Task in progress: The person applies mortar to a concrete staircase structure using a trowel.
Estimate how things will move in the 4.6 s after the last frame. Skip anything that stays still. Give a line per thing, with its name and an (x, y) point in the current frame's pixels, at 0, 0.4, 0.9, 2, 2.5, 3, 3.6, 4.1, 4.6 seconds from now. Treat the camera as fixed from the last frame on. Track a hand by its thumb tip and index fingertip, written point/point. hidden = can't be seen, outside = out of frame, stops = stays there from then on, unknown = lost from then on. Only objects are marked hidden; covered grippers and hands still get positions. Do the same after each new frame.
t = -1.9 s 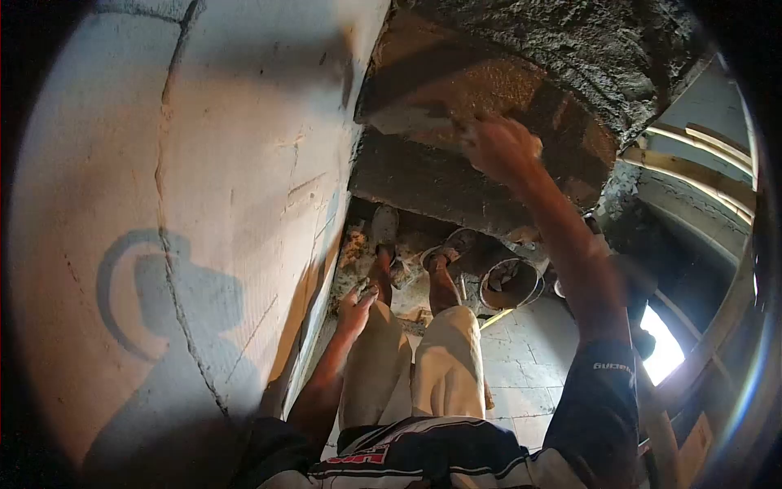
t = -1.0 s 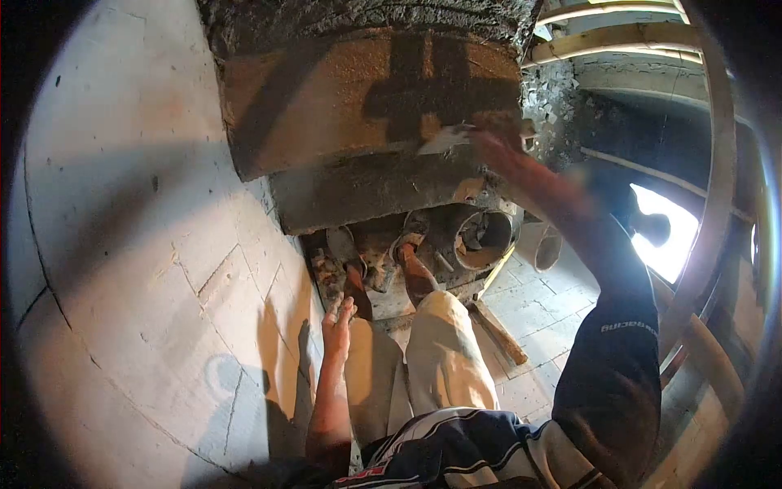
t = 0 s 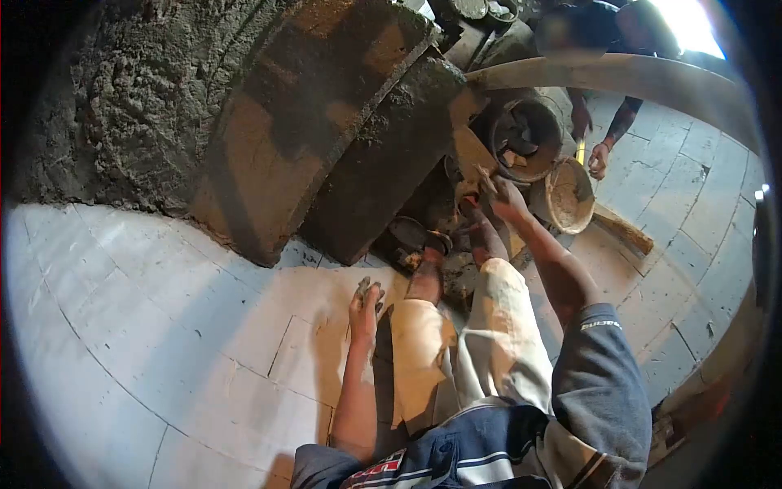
metal trowel with wooden handle: (473, 156) (412, 124) (441, 95) (327, 241) (396, 155) (398, 157) (381, 156) (389, 172) (240, 118)
left hand: (374, 290)/(369, 280) (391, 299)/(387, 293) (415, 277)/(410, 270) (407, 310)/(422, 299) (405, 304)/(425, 289) (425, 307)/(435, 301) (428, 301)/(436, 294) (423, 299)/(431, 293) (417, 302)/(428, 295)
right hand: (486, 191)/(490, 182) (425, 152)/(430, 150) (445, 128)/(451, 124) (339, 250)/(349, 248) (410, 183)/(419, 175) (404, 183)/(407, 182) (385, 177)/(395, 180) (396, 219)/(394, 209) (252, 202)/(259, 191)

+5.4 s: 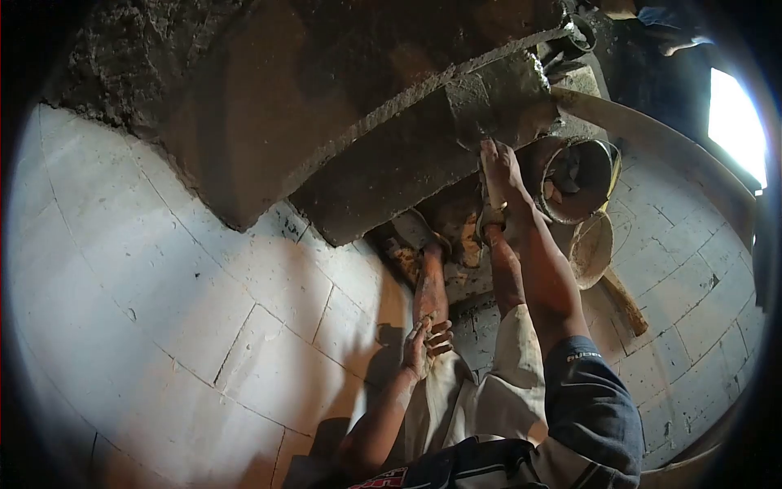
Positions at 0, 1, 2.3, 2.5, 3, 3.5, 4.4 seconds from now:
metal trowel with wooden handle: (472, 116) (516, 92) (553, 223) (587, 279) hidden hidden hidden
left hand: (426, 323)/(434, 314) (419, 322)/(428, 314) (327, 376)/(337, 368) (320, 389)/(328, 382) (315, 421)/(315, 413) (322, 454)/(301, 425) (330, 429)/(300, 401)
right hand: (485, 144)/(482, 158) (506, 128)/(506, 130) (534, 290)/(538, 280) (546, 356)/(549, 329) unknown

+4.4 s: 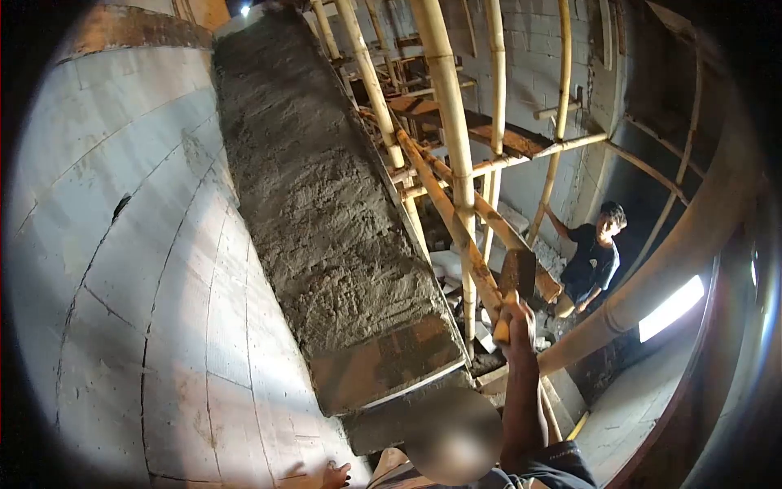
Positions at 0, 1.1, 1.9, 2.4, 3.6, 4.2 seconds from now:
metal trowel with wooden handle: (517, 279) (513, 168) (485, 178) (493, 184) (511, 202) (503, 232)
left hand: (339, 466)/(327, 461) (321, 482)/(314, 480) outside outside outside outside/(333, 487)
right hand: (508, 304)/(505, 305) (495, 194)/(498, 197) (484, 206)/(488, 208) (489, 212)/(492, 215) (500, 222)/(500, 227) (496, 251)/(496, 252)

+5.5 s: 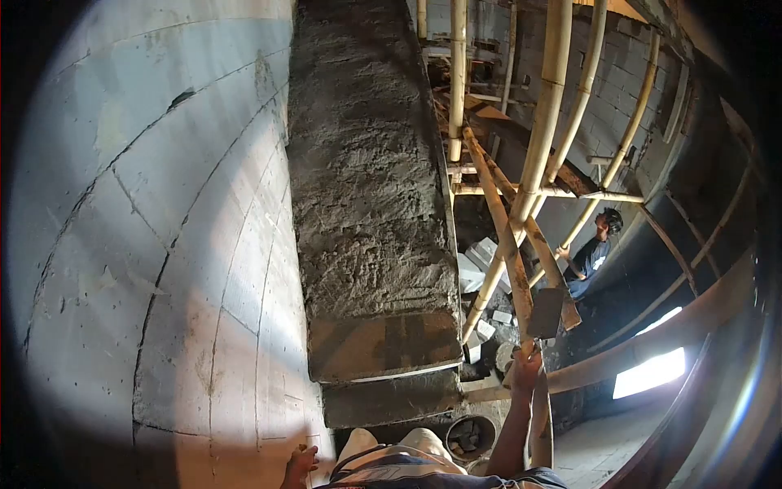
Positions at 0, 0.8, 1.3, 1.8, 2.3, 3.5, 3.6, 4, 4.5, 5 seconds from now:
metal trowel with wooden handle: (544, 318) (531, 317) (526, 320) (524, 322) (519, 327) (484, 348) stops
right hand: (517, 350)/(524, 345) (505, 352)/(511, 350) (503, 356)/(509, 352) (501, 360)/(508, 351) (496, 363)/(503, 356) (468, 384)/(473, 378) (468, 384)/(473, 378) stops

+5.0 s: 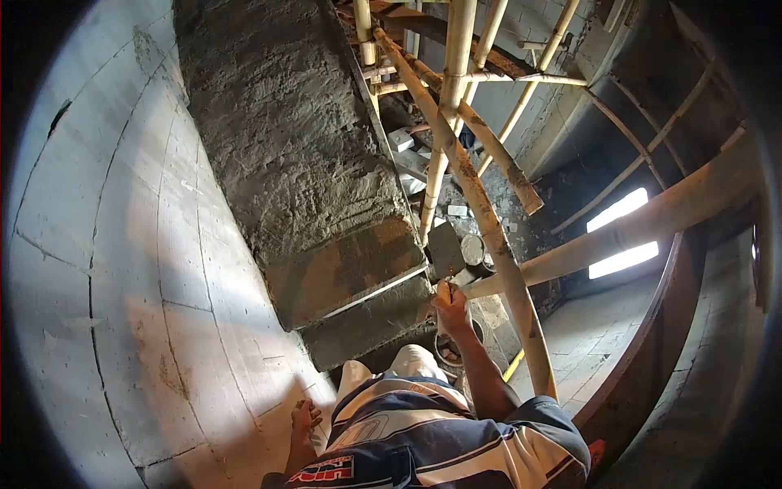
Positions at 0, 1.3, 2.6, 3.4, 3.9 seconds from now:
metal trowel with wooden handle: (446, 256) (460, 263) (476, 238) (481, 233) (479, 242)
right hand: (434, 299)/(440, 292) (445, 305)/(456, 289) (460, 292)/(465, 280) stops

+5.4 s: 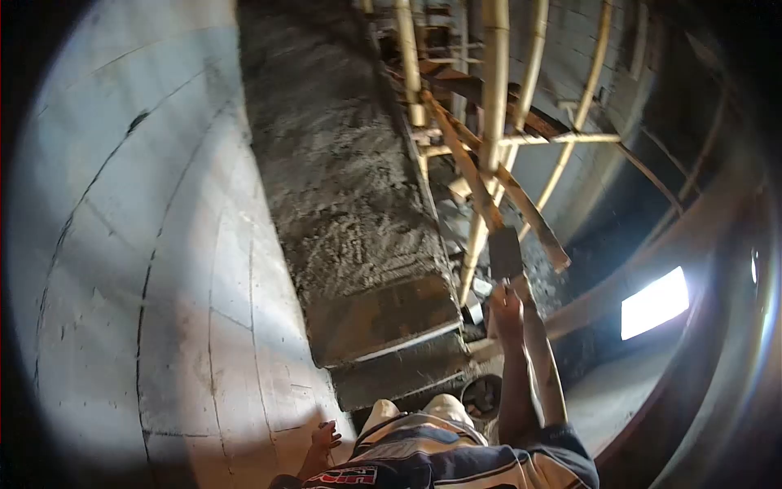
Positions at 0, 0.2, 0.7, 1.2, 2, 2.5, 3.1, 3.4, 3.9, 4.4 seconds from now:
metal trowel with wooden handle: (505, 258) (522, 219) (521, 202) (525, 217) (535, 257) (463, 312) (391, 323) (335, 317) (363, 314) (433, 288)
left hand: (334, 424)/(334, 425) (333, 424)/(332, 425) (332, 436)/(332, 437) (327, 425)/(328, 427) (320, 409)/(322, 412) (344, 421)/(338, 421) (356, 443)/(354, 444) (346, 446)/(345, 448) (356, 448)/(355, 448) (366, 437)/(365, 437)
right hand: (490, 299)/(495, 294) (508, 246)/(508, 247) (505, 226)/(506, 226) (508, 247)/(510, 247) (508, 303)/(518, 298) (462, 348)/(465, 346) (397, 332)/(398, 337) (335, 329)/(336, 336) (373, 337)/(371, 328) (436, 307)/(435, 304)

